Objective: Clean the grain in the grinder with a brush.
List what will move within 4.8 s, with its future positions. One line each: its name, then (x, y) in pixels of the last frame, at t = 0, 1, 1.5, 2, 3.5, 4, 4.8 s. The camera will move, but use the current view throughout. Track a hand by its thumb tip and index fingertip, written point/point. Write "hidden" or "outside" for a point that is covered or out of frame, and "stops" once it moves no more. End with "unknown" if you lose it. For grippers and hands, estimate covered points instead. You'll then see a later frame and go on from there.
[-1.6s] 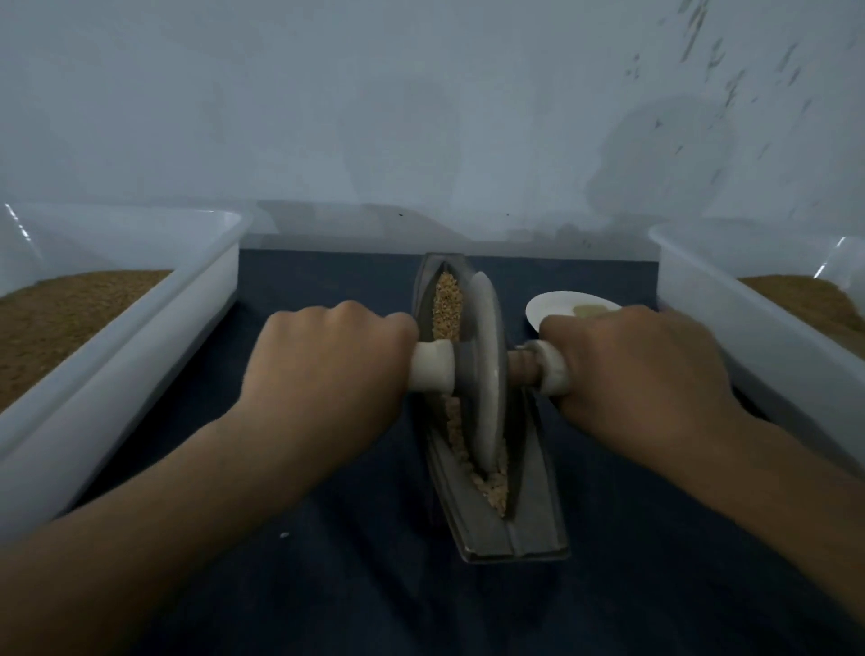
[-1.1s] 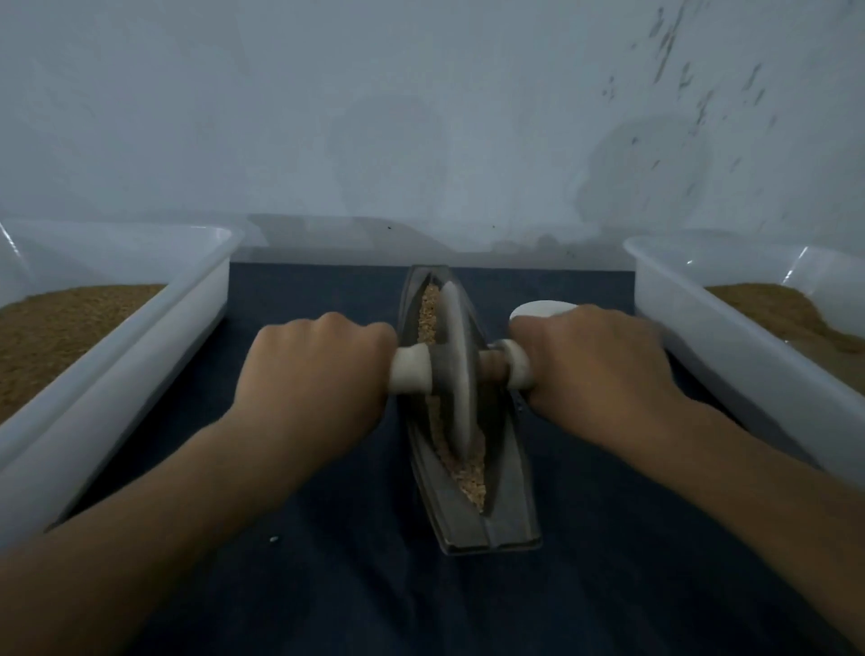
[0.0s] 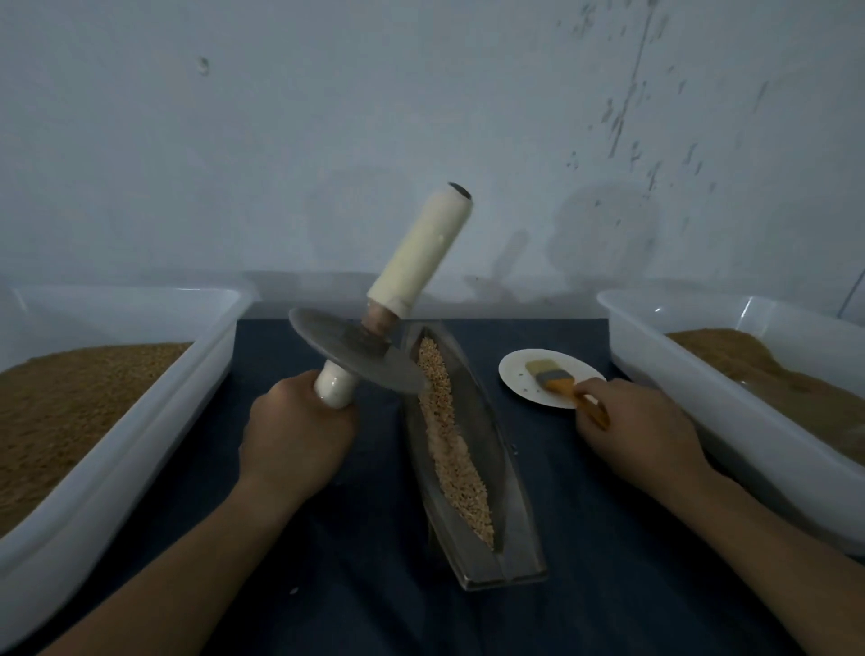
metal grinding wheel with white handles: (358, 349) (327, 331) (339, 334) (332, 333) (344, 335) stops
orange-handled brush: (566, 388) (443, 408) (437, 342) (451, 341) (433, 370) (579, 437) (496, 440)
left hand: (345, 406)/(339, 412) (332, 398)/(322, 407) (340, 400)/(334, 398) (339, 398)/(331, 402) (344, 401)/(335, 399) (346, 401)/(339, 397) (345, 403)/(333, 409)
right hand: (578, 409)/(568, 384) (438, 405)/(456, 431) (431, 337)/(458, 368) (452, 309)/(487, 351) (435, 331)/(459, 360) (578, 360)/(585, 407) (473, 370)/(507, 414)

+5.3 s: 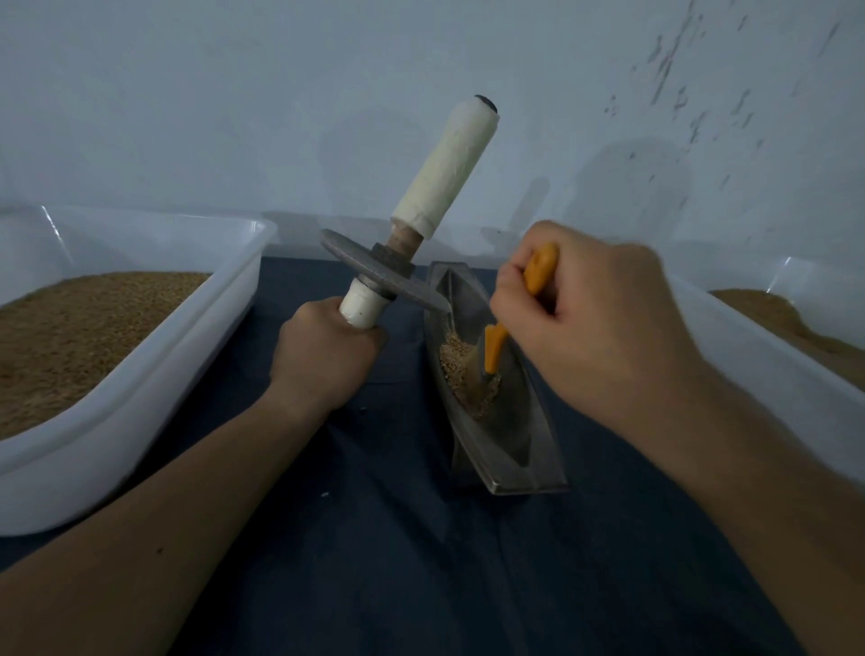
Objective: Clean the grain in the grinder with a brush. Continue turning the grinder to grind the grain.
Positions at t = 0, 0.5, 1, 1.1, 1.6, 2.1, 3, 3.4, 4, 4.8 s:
metal grinding wheel with white handles: (385, 271) (386, 270) (398, 281) (404, 286) (439, 311) (470, 325) (475, 316) (473, 319) (473, 322) (476, 325)
orange-handled brush: (503, 325) (574, 291) (642, 295) (623, 318) (613, 297) stops
left hand: (378, 333)/(371, 330) (377, 334)/(373, 327) (386, 339)/(381, 329) (390, 342)/(386, 329) (396, 341)/(386, 343) (394, 330)/(398, 328) (410, 316)/(409, 309) (402, 317)/(404, 310) (407, 321)/(407, 315) (406, 332)/(408, 323)
right hand: (508, 264)/(531, 301) (617, 237)/(604, 267) (655, 300)/(640, 288) (629, 337)/(613, 309) (623, 352)/(605, 210) (524, 333)/(530, 320) (511, 340)/(520, 326) (513, 332)/(524, 320) (518, 335)/(527, 325) (521, 348)/(534, 334)

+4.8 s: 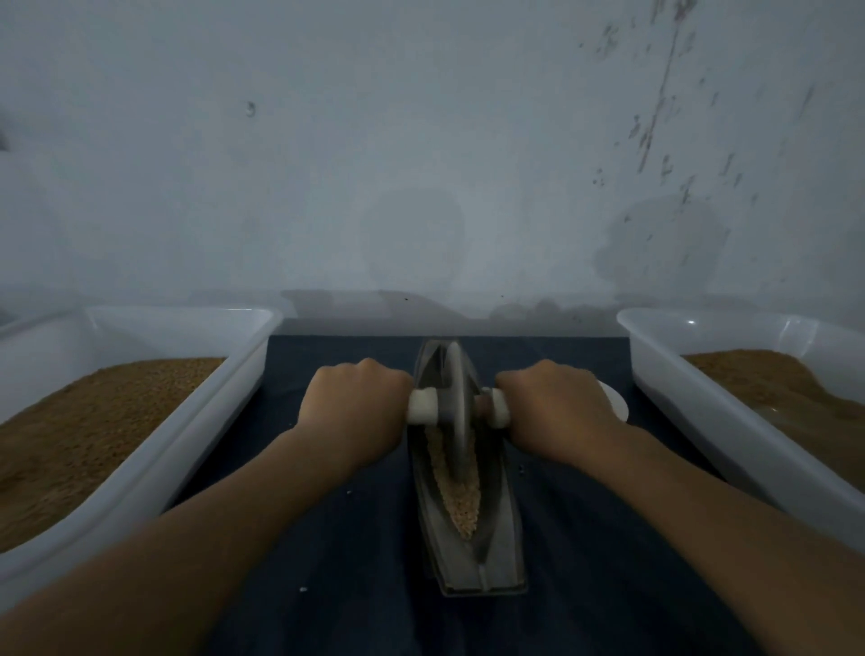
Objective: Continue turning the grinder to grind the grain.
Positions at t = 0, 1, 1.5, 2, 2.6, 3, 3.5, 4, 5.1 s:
metal grinding wheel with white handles: (458, 406) (449, 386) (460, 396) (462, 416) (458, 403) (470, 442) (472, 436) (458, 410) (453, 391)
left hand: (391, 415)/(393, 405) (395, 390)/(397, 385) (401, 395)/(400, 384) (389, 414)/(390, 400) (392, 405)/(394, 392) (386, 447)/(385, 431) (389, 443)/(390, 428) (395, 422)/(395, 409) (399, 395)/(400, 387)
right hand: (506, 427)/(514, 414) (498, 397)/(500, 384) (502, 409)/(510, 401) (509, 421)/(518, 410) (500, 411)/(511, 398) (529, 455)/(542, 441) (526, 453)/(537, 448) (513, 429)/(524, 418) (497, 398)/(509, 390)

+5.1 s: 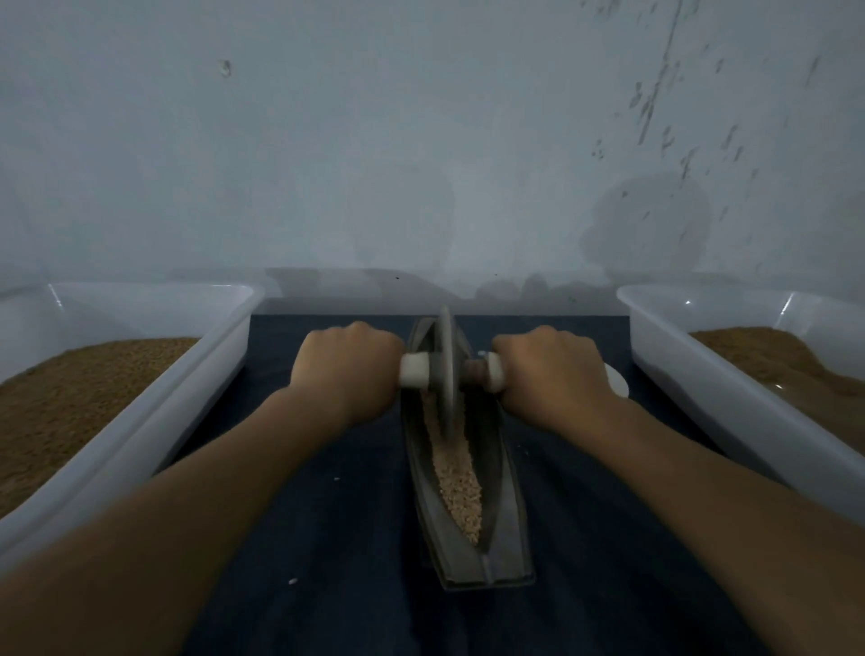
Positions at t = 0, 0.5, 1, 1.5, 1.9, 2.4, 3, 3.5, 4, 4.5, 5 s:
metal grinding wheel with white handles: (449, 371) (450, 362) (449, 368) (464, 413) (462, 414) (448, 389) (455, 397) (459, 368) (448, 365) (448, 363) (457, 395)
left hand: (391, 375)/(392, 366) (393, 369)/(393, 356) (390, 375)/(391, 366) (376, 413)/(377, 395) (373, 430)/(378, 409) (382, 396)/(381, 385) (381, 402)/(381, 389) (390, 372)/(391, 362) (386, 365)/(389, 357) (386, 367)/(389, 357) (383, 401)/(386, 389)
right hand: (495, 378)/(509, 369) (497, 373)/(506, 364) (499, 372)/(510, 366) (524, 416)/(534, 401) (534, 428)/(542, 411) (508, 391)/(517, 381) (517, 407)/(534, 395) (505, 388)/(513, 380) (492, 370)/(506, 365) (496, 374)/(509, 369) (518, 412)/(533, 404)

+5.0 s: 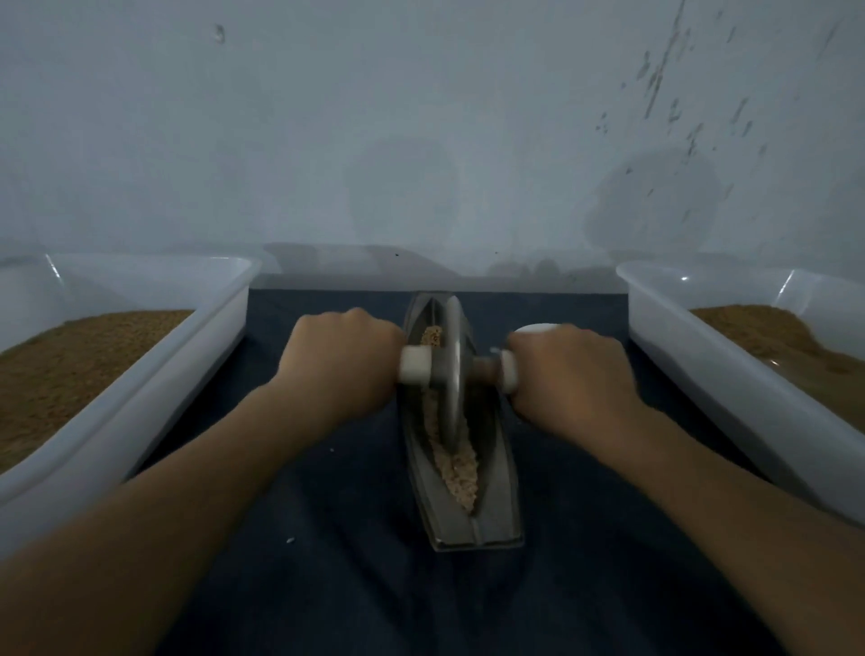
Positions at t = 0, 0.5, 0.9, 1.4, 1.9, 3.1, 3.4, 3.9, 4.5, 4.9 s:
metal grinding wheel with white handles: (453, 367) (458, 392) (450, 362) (453, 339) (442, 328) (444, 330) (462, 389) (452, 354) (450, 355) (439, 319)
left hand: (379, 372)/(383, 360) (371, 395)/(370, 386) (378, 374)/(380, 365) (384, 333)/(387, 327) (385, 336)/(387, 327) (384, 333)/(386, 325) (364, 409)/(372, 379) (383, 369)/(384, 351) (374, 363)/(371, 347) (379, 327)/(372, 324)
right hand: (513, 383)/(527, 375) (527, 396)/(542, 385) (505, 373)/(519, 367) (493, 347)/(501, 339) (488, 331)/(493, 324) (489, 337)/(495, 326) (530, 406)/(540, 387) (507, 376)/(516, 364) (513, 371)/(519, 359) (488, 319)/(495, 313)

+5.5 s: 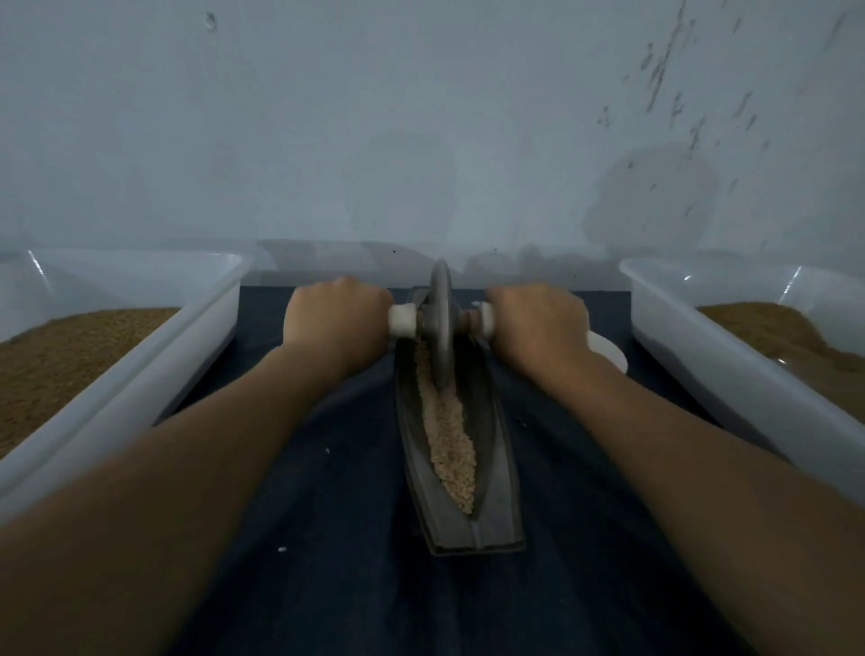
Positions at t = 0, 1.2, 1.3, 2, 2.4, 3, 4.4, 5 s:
metal grinding wheel with white handles: (441, 321) (437, 323) (443, 334) (453, 370) (438, 321) (450, 322) (447, 365) (449, 370)
left hand: (380, 323)/(376, 316) (378, 325)/(374, 324) (378, 334)/(374, 329) (374, 382)/(371, 365) (380, 325)/(378, 324) (388, 314)/(387, 310) (376, 382)/(373, 363) (374, 392)/(373, 371)
right hand: (490, 330)/(500, 323) (490, 327)/(496, 323) (495, 336)/(503, 333) (521, 386)/(534, 375) (488, 324)/(496, 320) (490, 338)/(501, 332) (519, 375)/(526, 364) (518, 383)/(528, 368)

